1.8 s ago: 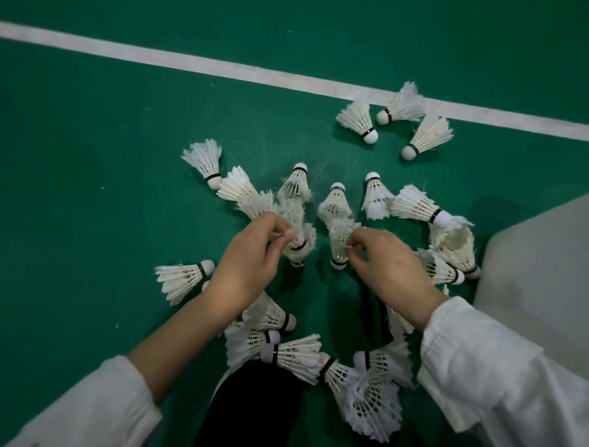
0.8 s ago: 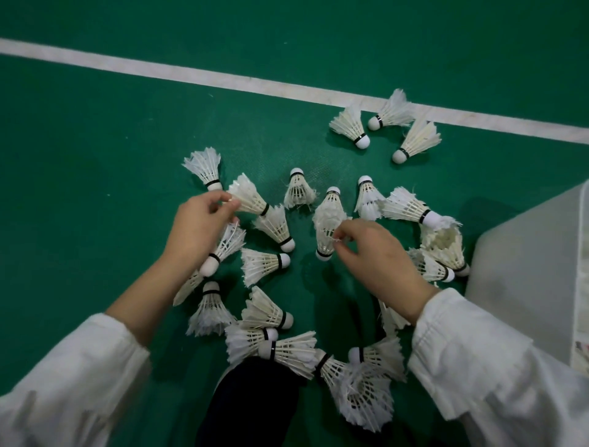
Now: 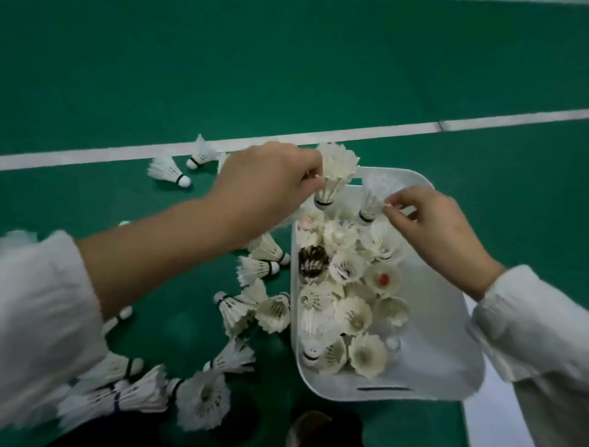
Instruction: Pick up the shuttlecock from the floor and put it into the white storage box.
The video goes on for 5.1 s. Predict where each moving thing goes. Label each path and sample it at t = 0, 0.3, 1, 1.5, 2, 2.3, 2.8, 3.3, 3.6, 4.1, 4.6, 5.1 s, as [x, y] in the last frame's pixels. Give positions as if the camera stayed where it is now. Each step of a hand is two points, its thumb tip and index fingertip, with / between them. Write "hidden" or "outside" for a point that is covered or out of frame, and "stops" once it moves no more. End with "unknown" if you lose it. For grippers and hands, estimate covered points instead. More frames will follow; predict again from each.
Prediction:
cream feather shuttlecock: [333, 171] [352, 200] [351, 215] [334, 197] [325, 203] [320, 207] [313, 212] stops
white feather shuttlecock: hidden hidden hidden [309, 224] [314, 221] [329, 233] [314, 242] [312, 254] hidden hidden hidden hidden
white feather shuttlecock: [105, 276] [105, 276] [105, 276] [105, 276] [105, 276] [105, 276] [105, 276] [105, 276] [105, 276] [105, 276] [110, 276] [67, 298]
white feather shuttlecock: [97, 325] [97, 325] [97, 325] [97, 325] [97, 325] [97, 325] [97, 325] [97, 325] [97, 325] [97, 325] [112, 314] outside
left hand: [325, 172]/[314, 174] [351, 205]/[343, 208] [355, 223]/[345, 223] [314, 242]/[312, 243] [314, 246]/[316, 243] [329, 244]/[328, 241] [278, 252]/[274, 255] [241, 279]/[238, 281] [170, 283]/[176, 279] [26, 329]/[32, 326] [87, 313]/[77, 317] outside
right hand: [385, 204]/[381, 204] [383, 212]/[379, 210] [358, 245]/[354, 209] [347, 206]/[339, 203] [338, 218]/[327, 191] [341, 242]/[331, 221] [325, 248]/[321, 247] [326, 258]/[312, 242] [242, 245]/[235, 235] [111, 297]/[96, 286] [105, 283]/[107, 278] [48, 308]/[61, 305]

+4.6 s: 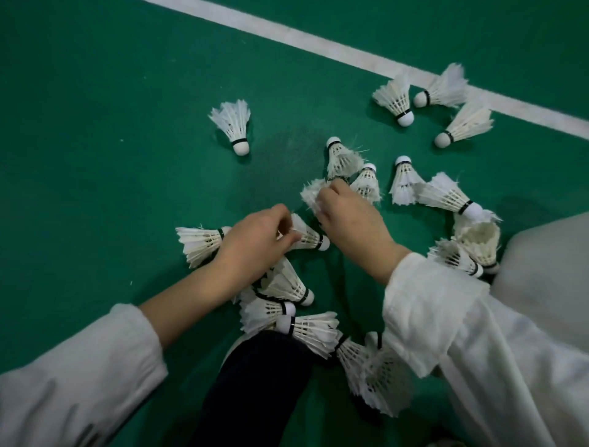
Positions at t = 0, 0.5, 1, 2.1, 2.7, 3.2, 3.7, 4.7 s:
white feather shuttlecock: [315, 195] [290, 204] [295, 209] outside hidden hidden hidden hidden
white feather shuttlecock: [306, 236] [202, 286] [187, 303] outside outside outside outside outside
cream feather shuttlecock: [202, 244] [202, 244] [210, 226] outside outside outside hidden hidden
left hand: [301, 229]/[288, 226] [188, 228]/[180, 223] [200, 243]/[203, 244] outside outside outside outside outside
right hand: [321, 205]/[320, 199] [290, 211]/[292, 211] [294, 216]/[293, 214] outside outside outside outside outside

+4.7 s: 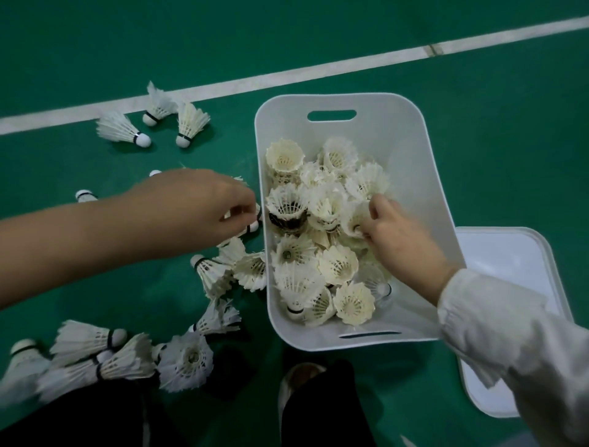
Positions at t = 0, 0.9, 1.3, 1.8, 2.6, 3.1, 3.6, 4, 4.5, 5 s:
white feather shuttlecock: [23, 371] [23, 371] [23, 371] [38, 357] [47, 348] [21, 298] [150, 121] [309, 140] [302, 158] [309, 162]
cream feather shuttlecock: [87, 340] [87, 340] [87, 340] [77, 325] [71, 288] [36, 272] [237, 106] [346, 230] [334, 257] [335, 259]
white feather shuttlecock: [66, 378] [66, 378] [66, 378] [66, 378] [64, 386] [52, 346] [155, 205] [307, 202] [305, 216] [336, 214]
white feather shuttlecock: [126, 360] [126, 360] [126, 360] [126, 360] [111, 361] [90, 331] [35, 341] stops
left hand: [260, 215]/[250, 220] [76, 307]/[82, 305] outside [24, 383]/[16, 352] [37, 373]/[30, 380] [13, 333]/[28, 326] [127, 174]/[138, 172] [309, 171]/[307, 173] [305, 188]/[302, 189] [321, 185]/[323, 141]
right hand: [371, 234]/[371, 237] [90, 285]/[96, 277] [42, 335]/[43, 318] [31, 329]/[55, 316] [68, 299]/[72, 297] [39, 276]/[47, 272] [249, 120]/[257, 133] [355, 238]/[352, 240] [333, 260]/[325, 238] [346, 236]/[347, 232]

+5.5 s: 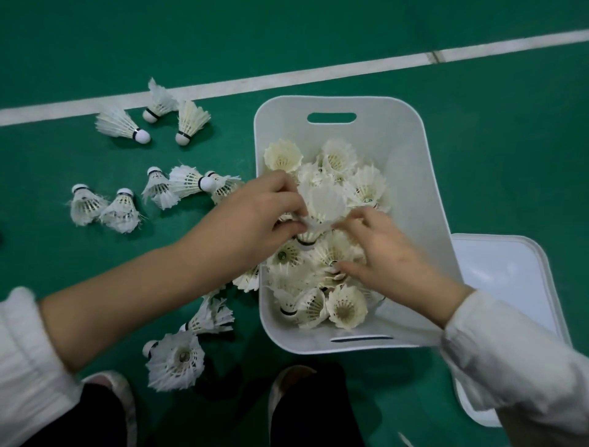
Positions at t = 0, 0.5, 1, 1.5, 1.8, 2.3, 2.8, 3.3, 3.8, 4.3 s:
white feather shuttlecock: outside outside outside outside outside outside outside [23, 245] [95, 250] [85, 197]
white feather shuttlecock: [318, 210] [333, 213] [316, 244] hidden hidden hidden hidden hidden hidden hidden
white feather shuttlecock: [24, 336] [24, 336] [24, 336] [24, 336] [24, 336] [15, 340] outside outside [19, 333] outside
white feather shuttlecock: [154, 350] [154, 350] [154, 350] [154, 350] [154, 350] [106, 305] [65, 256] [67, 235] [78, 226] [74, 182]
frayed white shuttlecock: [176, 360] [176, 360] [176, 360] [176, 360] [176, 364] [139, 318] [105, 270] [108, 255] [148, 261] [166, 222]
left hand: [307, 223]/[304, 216] [302, 208]/[306, 204] [243, 221]/[241, 224] [90, 256]/[98, 255] [17, 306]/[21, 288] [26, 320]/[21, 305] outside outside [48, 265]/[54, 271] [22, 210]/[39, 207]
right hand: [333, 257]/[330, 218] [348, 232]/[349, 228] [323, 247]/[323, 230] [171, 280]/[176, 264] [147, 357]/[158, 330] [111, 284]/[100, 280] [41, 274]/[82, 248] [75, 236]/[84, 242] [95, 218]/[101, 226] [87, 182]/[102, 186]

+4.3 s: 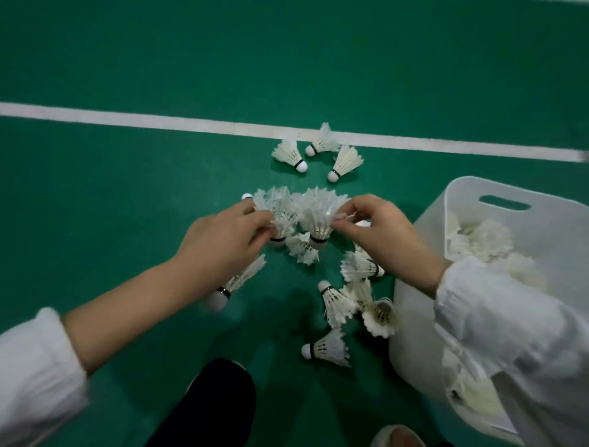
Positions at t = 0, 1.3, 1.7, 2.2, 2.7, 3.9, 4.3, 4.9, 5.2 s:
white feather shuttlecock: [276, 214] [516, 297] [540, 322] hidden hidden hidden hidden hidden hidden
white feather shuttlecock: [236, 281] [487, 347] [558, 367] [550, 335] [566, 348] hidden hidden hidden hidden
white feather shuttlecock: [320, 215] [576, 389] [576, 389] hidden hidden hidden hidden hidden hidden
white feather shuttlecock: [328, 348] [328, 348] [328, 348] [328, 348] [328, 348] [328, 348] [329, 352] [230, 261] [236, 253]
cream feather shuttlecock: [336, 303] [336, 303] [336, 303] [336, 303] [336, 303] [336, 303] [326, 300] [317, 269] [318, 268]
left hand: [278, 225]/[276, 223] [561, 315]/[544, 312] outside [528, 349]/[518, 338] [560, 368]/[536, 357] [358, 351]/[361, 346] [322, 355]/[318, 354] [248, 214]/[233, 200] [247, 215]/[236, 216]
right hand: [328, 217]/[333, 221] [583, 357]/[560, 330] outside [555, 325]/[536, 324] [563, 345]/[567, 353] [360, 308]/[344, 297] [336, 304]/[323, 294] [322, 254]/[320, 252] [323, 251]/[320, 249]

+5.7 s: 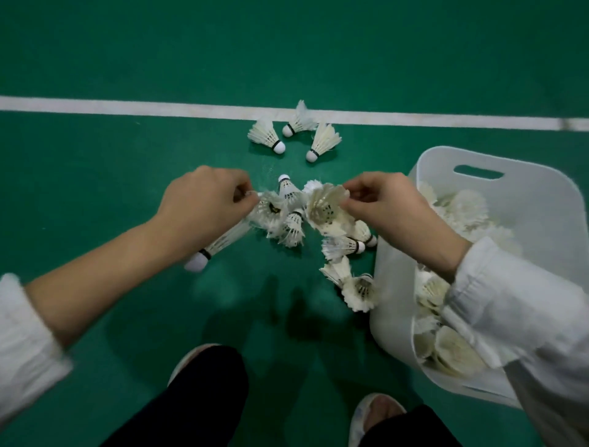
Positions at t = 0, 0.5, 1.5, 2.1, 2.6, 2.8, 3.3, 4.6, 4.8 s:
white feather shuttlecock: [217, 245] [386, 225] [429, 283] [477, 245] [511, 264] [478, 282] hidden hidden hidden
frayed white shuttlecock: [269, 210] [466, 208] [512, 268] [472, 349] [475, 347] [475, 347] [475, 347] hidden hidden
cream feather shuttlecock: [327, 206] [504, 248] [430, 322] [430, 322] [430, 322] [430, 322] [430, 322] hidden hidden
frayed white shuttlecock: [260, 210] [260, 210] [260, 210] [260, 210] [260, 210] hidden hidden [251, 219] [258, 206]
white feather shuttlecock: [289, 191] [289, 191] [289, 191] [289, 191] [289, 191] [289, 191] hidden [289, 182] [308, 158]
left hand: [261, 190]/[250, 194] [467, 177]/[444, 185] [511, 244]/[503, 246] [472, 255]/[474, 256] [519, 274]/[510, 268] [453, 248]/[447, 249] [342, 232]/[336, 235] [249, 206]/[243, 209] [258, 191]/[247, 195]
right hand: [338, 196]/[334, 187] [517, 240]/[516, 231] [534, 246]/[504, 259] [492, 327]/[470, 308] [543, 260]/[536, 270] [503, 270]/[497, 279] [478, 233]/[460, 222] [299, 163]/[305, 173] [315, 143]/[319, 159]

